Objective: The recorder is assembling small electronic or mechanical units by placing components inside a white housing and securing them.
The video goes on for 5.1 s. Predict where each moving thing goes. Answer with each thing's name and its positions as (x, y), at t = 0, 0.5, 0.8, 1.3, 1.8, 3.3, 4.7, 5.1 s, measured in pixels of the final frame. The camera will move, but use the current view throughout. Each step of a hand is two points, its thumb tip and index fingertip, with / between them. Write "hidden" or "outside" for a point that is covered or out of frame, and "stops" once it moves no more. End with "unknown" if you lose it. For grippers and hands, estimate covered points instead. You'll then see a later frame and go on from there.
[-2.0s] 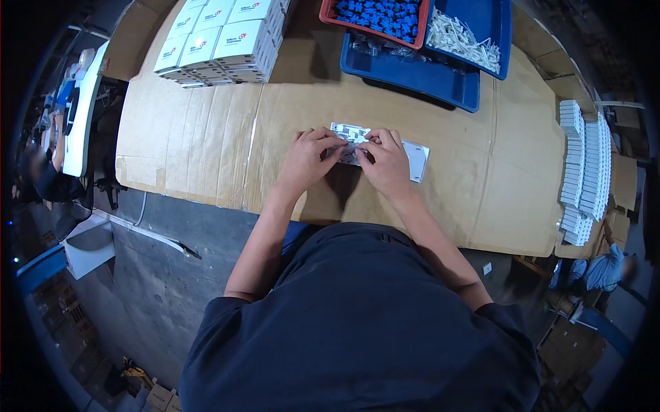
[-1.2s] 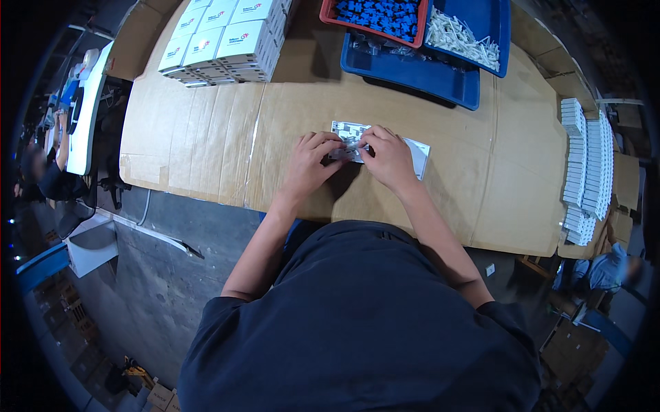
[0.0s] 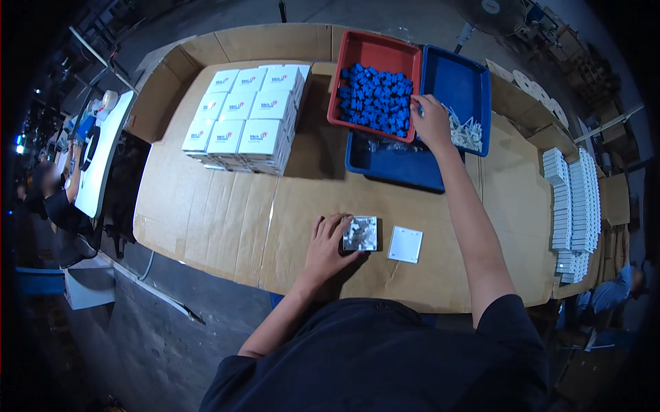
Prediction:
white plastic housing base: (360, 234) (361, 233) (363, 234) (361, 231) (361, 234) (350, 231) (329, 231) (342, 234)
white square housing lid: (405, 245) (405, 245) (405, 245) (405, 245) (405, 245) (405, 245) (403, 229) (402, 229)
small blue connector: hidden hidden (416, 64) (445, 125) (457, 163) (350, 217) (340, 236) (356, 245)
small clear bag of parts: (359, 237) (359, 237) (359, 237) (359, 237) (359, 237) hidden (327, 231) (340, 237)
left hand: (359, 251)/(350, 217) (361, 253)/(352, 217) (364, 254)/(353, 221) (358, 249)/(351, 217) (358, 251)/(351, 220) (360, 248)/(347, 209) (313, 227)/(313, 207) (317, 221)/(350, 219)
right hand: (413, 106)/(413, 98) (404, 80)/(403, 70) (419, 72)/(424, 70) (458, 132)/(457, 122) (474, 171)/(459, 151) (354, 228)/(353, 215) (404, 232)/(415, 208) (401, 231)/(404, 206)

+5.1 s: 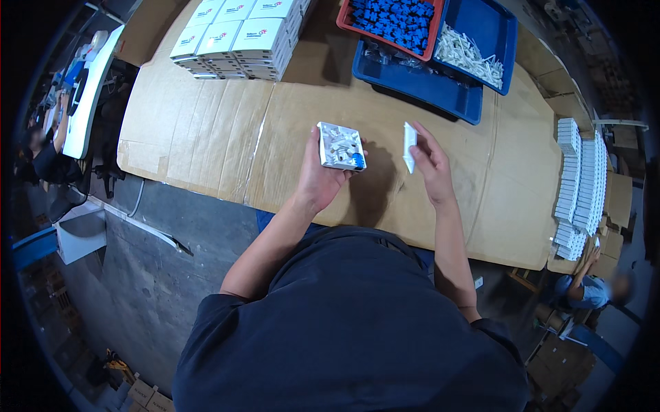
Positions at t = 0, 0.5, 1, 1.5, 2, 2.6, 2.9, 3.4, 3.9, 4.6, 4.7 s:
white plastic housing base: (341, 146) (369, 161) (368, 164) (362, 168) (366, 172) (363, 168) (361, 174) (360, 170) (375, 156) (378, 139) (392, 139)
white square housing lid: (410, 147) (402, 141) (373, 143) (365, 153) (370, 156) (367, 153) (366, 162) (369, 165) (382, 155) (385, 151) (388, 153)
small blue connector: (357, 160) (387, 176) (386, 178) (381, 182) (384, 184) (380, 182) hidden hidden hidden hidden hidden
small clear bag of parts: (339, 148) (367, 162) (368, 165) (362, 168) (366, 171) (364, 166) hidden hidden hidden hidden hidden
left hand: (315, 129)/(351, 130) (347, 135)/(386, 146) (349, 138)/(381, 146) (342, 145)/(375, 152) (349, 147)/(380, 155) (343, 142)/(374, 154) (347, 145)/(375, 155) (349, 139)/(376, 143) (383, 166)/(385, 161) (378, 157)/(372, 127) (379, 155)/(365, 118)
right hand: (409, 150)/(413, 125) (424, 130)/(395, 115) (384, 148)/(366, 135) (371, 155)/(356, 143) (374, 153)/(359, 148) (372, 157)/(358, 144) (369, 171)/(361, 146) (369, 179)/(365, 144) (372, 173)/(387, 132) (397, 163)/(403, 147) (402, 162)/(410, 139)

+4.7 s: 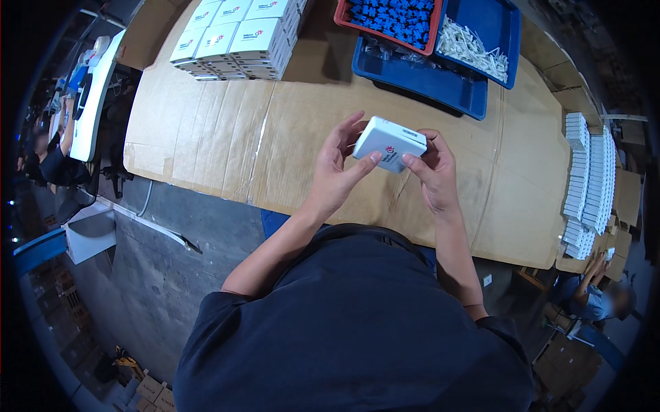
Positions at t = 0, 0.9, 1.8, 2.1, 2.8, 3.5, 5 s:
white plastic housing base: (392, 136) (390, 152) (392, 151) (391, 146) (390, 146) (390, 150) (388, 143)
white square housing lid: (388, 150) (390, 161) (392, 160) (391, 157) (390, 158) (390, 159) (383, 124)
left hand: (379, 153)/(365, 115) (380, 169)/(380, 142) (385, 169)/(384, 140) (378, 167)/(377, 141) (385, 164)/(379, 133) (371, 156)/(380, 136) (375, 146)/(371, 131)
right hand: (403, 159)/(411, 136) (396, 176)/(400, 145) (395, 172)/(400, 149) (401, 165)/(407, 135) (405, 166)/(413, 140) (400, 163)/(404, 139) (405, 143)/(406, 136)

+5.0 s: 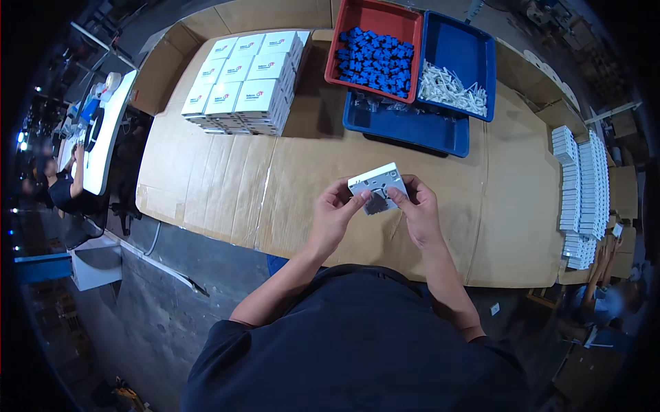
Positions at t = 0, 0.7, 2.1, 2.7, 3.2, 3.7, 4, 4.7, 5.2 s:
white plastic housing base: (377, 190) (374, 192) (439, 203) (567, 262) (580, 268) (603, 270) (592, 255) hidden hidden
white square housing lid: (372, 173) (380, 195) (436, 202) (567, 262) (580, 268) (602, 269) (591, 254) hidden hidden
left hand: (366, 193)/(362, 180) (356, 191)/(376, 195) (416, 242)/(429, 221) (433, 255)/(446, 242) (431, 254)/(445, 238) (427, 256)/(439, 241) (426, 254)/(438, 239) (444, 253)/(451, 237) (450, 251)/(456, 236)
right hand: (392, 188)/(393, 182) (394, 191)/(390, 173) (445, 206)/(449, 197) (567, 265)/(566, 263) (587, 264)/(585, 269) (602, 262)/(598, 260) (601, 251)/(592, 249) (555, 258)/(559, 255) (489, 234)/(493, 225)

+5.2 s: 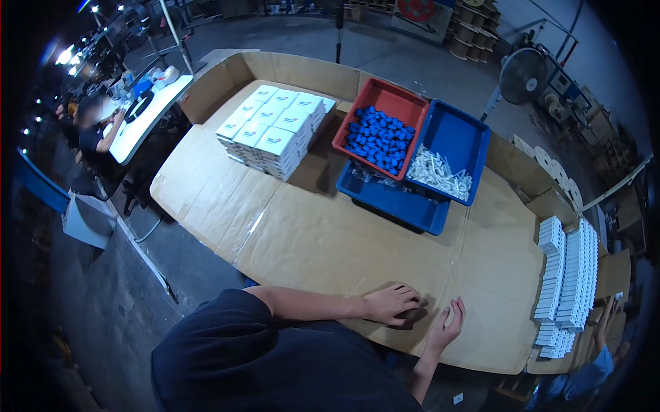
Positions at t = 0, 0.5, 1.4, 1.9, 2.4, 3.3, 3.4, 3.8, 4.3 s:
closed white housing with logo: (327, 103) (327, 103) (327, 103) (327, 103) (303, 95) (335, 235) (339, 264) (326, 268) (315, 272)
left hand: (406, 320)/(415, 307) (345, 290)/(349, 283) (291, 257)/(285, 241) (295, 270)/(288, 249) (295, 271)/(290, 251) (290, 259)/(289, 250) (297, 259)/(299, 254) (320, 252)/(343, 270) (316, 259)/(336, 267)
right hand: (450, 310)/(455, 302) (402, 287)/(401, 280) (343, 119)/(343, 111) (311, 99)/(320, 95) (308, 107)/(316, 104) (342, 228)/(353, 214) (346, 258)/(354, 246) (341, 263)/(347, 250) (308, 283)/(326, 256)

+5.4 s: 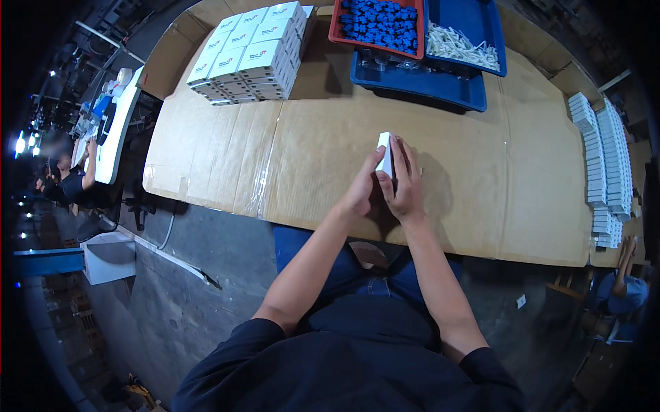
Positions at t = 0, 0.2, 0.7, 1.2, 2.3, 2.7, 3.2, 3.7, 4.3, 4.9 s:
closed white housing with logo: (387, 156) (384, 157) (377, 172) (378, 173) (360, 205) (361, 225) (364, 181) (363, 161) (356, 162) (357, 172)
left hand: (379, 147)/(396, 157) (381, 152)/(397, 162) (377, 165)/(392, 175) (380, 163)/(395, 177) (367, 171)/(385, 175) (371, 175)/(363, 147) (377, 160)/(373, 133) (376, 167)/(370, 139) (379, 186)/(356, 138) (363, 192)/(363, 151)
right hand: (378, 171)/(394, 138) (383, 176)/(391, 142) (382, 189)/(387, 155) unknown

